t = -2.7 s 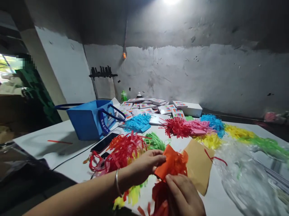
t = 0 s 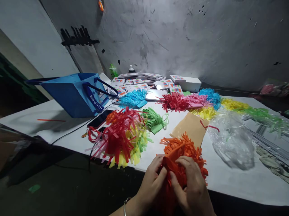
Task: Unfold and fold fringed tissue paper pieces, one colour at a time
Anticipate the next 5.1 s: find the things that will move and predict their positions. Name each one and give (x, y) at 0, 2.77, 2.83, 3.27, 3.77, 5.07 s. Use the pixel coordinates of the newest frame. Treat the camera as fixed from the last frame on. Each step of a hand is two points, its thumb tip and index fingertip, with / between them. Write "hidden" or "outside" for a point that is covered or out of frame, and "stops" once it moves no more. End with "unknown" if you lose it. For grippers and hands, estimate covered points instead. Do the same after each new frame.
orange fringed tissue paper stack: (183, 154) (153, 99) stops
orange fringed tissue paper piece: hidden (210, 158) (211, 161) (234, 199) (230, 192) (197, 165)
left hand: (168, 164)/(174, 158) (205, 150)/(212, 153) (205, 153)/(210, 158) (235, 197)/(223, 169) outside (193, 174)/(196, 176)

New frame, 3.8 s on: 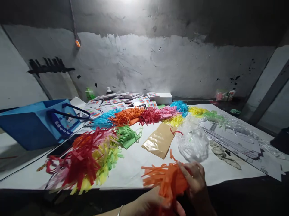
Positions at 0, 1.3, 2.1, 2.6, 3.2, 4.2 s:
orange fringed tissue paper piece: (171, 180) (160, 170) (160, 170) stops
left hand: (175, 207)/(182, 200) (156, 179)/(159, 180) (153, 181)/(155, 182) (154, 183)/(155, 182) (151, 178)/(154, 181) (149, 177)/(154, 180)
right hand: (188, 174)/(180, 162) (174, 187)/(171, 180) (182, 177)/(179, 172) (166, 179)/(161, 178) (182, 164)/(185, 157) (167, 176)/(167, 165)

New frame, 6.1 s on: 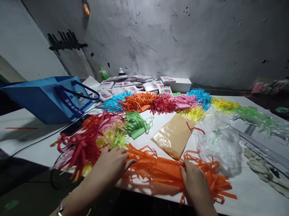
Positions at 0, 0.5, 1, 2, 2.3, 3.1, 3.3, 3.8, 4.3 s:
orange fringed tissue paper piece: (165, 174) (170, 177) (165, 178) (167, 181) (162, 185) (168, 186) stops
left hand: (132, 159)/(127, 163) (161, 167)/(165, 171) (125, 147)/(126, 143) (153, 169)/(153, 173) (155, 171)/(157, 170) (157, 174)/(158, 177) (162, 179)/(159, 176) (161, 178)/(161, 181) (162, 181)/(162, 182)
right hand: (184, 167)/(182, 171) (179, 170)/(178, 162) (179, 182)/(172, 176) (182, 172)/(183, 179) (172, 177)/(169, 183) (181, 178)/(178, 183) (181, 175)/(179, 180) (188, 170)/(190, 163) (182, 169)/(178, 175)

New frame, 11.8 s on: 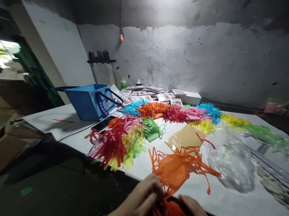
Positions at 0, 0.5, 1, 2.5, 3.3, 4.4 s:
orange fringed tissue paper piece: (175, 169) (181, 173) (187, 178) (181, 170) (188, 179) (190, 181)
orange fringed tissue paper bunch: (171, 209) (129, 129) stops
left hand: (157, 193)/(161, 200) (160, 154)/(162, 146) (178, 187)/(179, 192) (165, 162)/(169, 162) (182, 196)/(182, 194) (175, 178)/(176, 186)

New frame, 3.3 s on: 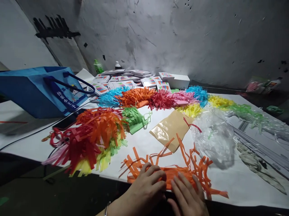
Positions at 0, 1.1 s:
left hand: (165, 190)/(165, 189) (158, 173)/(160, 181)
right hand: (175, 193)/(174, 181) (184, 182)/(182, 186)

